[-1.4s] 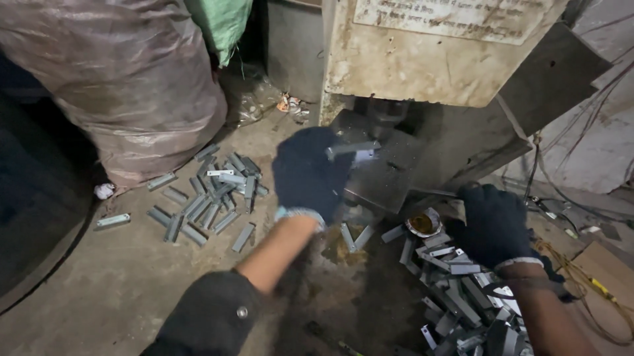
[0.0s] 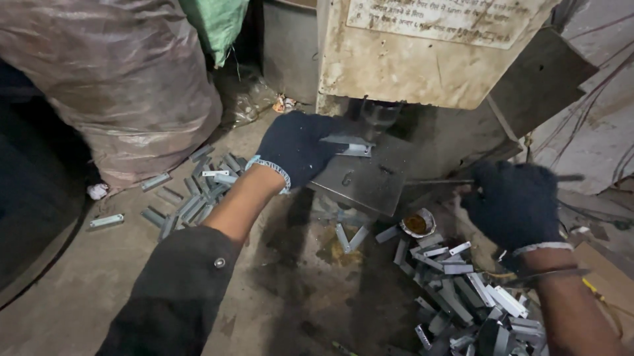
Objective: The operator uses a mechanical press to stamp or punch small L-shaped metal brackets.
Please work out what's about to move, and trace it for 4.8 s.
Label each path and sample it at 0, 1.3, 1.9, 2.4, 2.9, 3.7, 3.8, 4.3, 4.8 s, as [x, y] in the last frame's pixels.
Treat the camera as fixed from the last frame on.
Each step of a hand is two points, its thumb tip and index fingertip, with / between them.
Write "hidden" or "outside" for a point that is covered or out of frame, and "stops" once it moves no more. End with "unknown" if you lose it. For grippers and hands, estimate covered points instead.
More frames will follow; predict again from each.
small L-shaped metal bracket: [350, 146] [350, 147] [358, 145] [362, 143] [359, 155] [269, 158] [273, 218] hidden hidden
left hand: [341, 148]/[345, 127] [344, 147]/[338, 135] [341, 137]/[351, 123] [352, 130]/[356, 116] [348, 157]/[348, 141] [263, 163]/[265, 170] [263, 225]/[259, 225] [250, 222]/[239, 212] [252, 262]/[252, 237]
right hand: [468, 198]/[477, 187] [464, 197]/[479, 185] [463, 197]/[478, 182] [460, 198]/[476, 186] [463, 209]/[471, 190] [392, 296]/[396, 281] [400, 288]/[405, 274] [435, 256]/[439, 246] [436, 253]/[446, 247]

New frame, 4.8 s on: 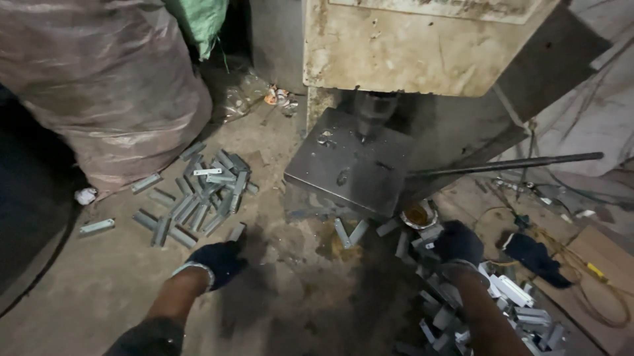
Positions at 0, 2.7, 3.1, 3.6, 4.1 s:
flat metal strip with holes: hidden hidden [375, 281] [354, 260] [335, 208]
left hand: [245, 263]/[244, 237] [299, 278]/[300, 269] [355, 295]/[360, 281] [337, 280]/[336, 279] [316, 220]/[317, 218]

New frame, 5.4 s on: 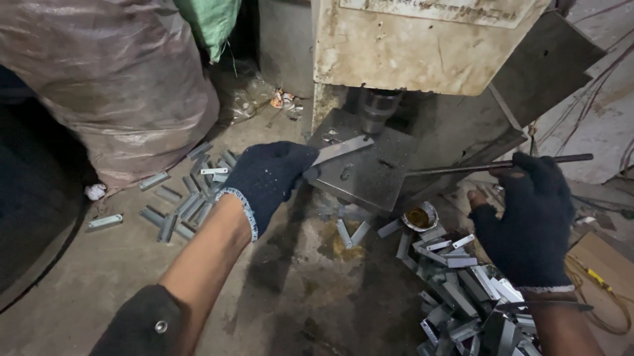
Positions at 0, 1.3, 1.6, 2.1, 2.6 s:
left hand: [310, 151]/[316, 167] [323, 164]/[305, 198] [234, 234]/[238, 231] [257, 266]/[266, 255] [381, 285]/[395, 252]
right hand: [474, 198]/[498, 174] [468, 203]/[492, 179] [455, 244]/[457, 232] [445, 322]/[449, 308] unknown

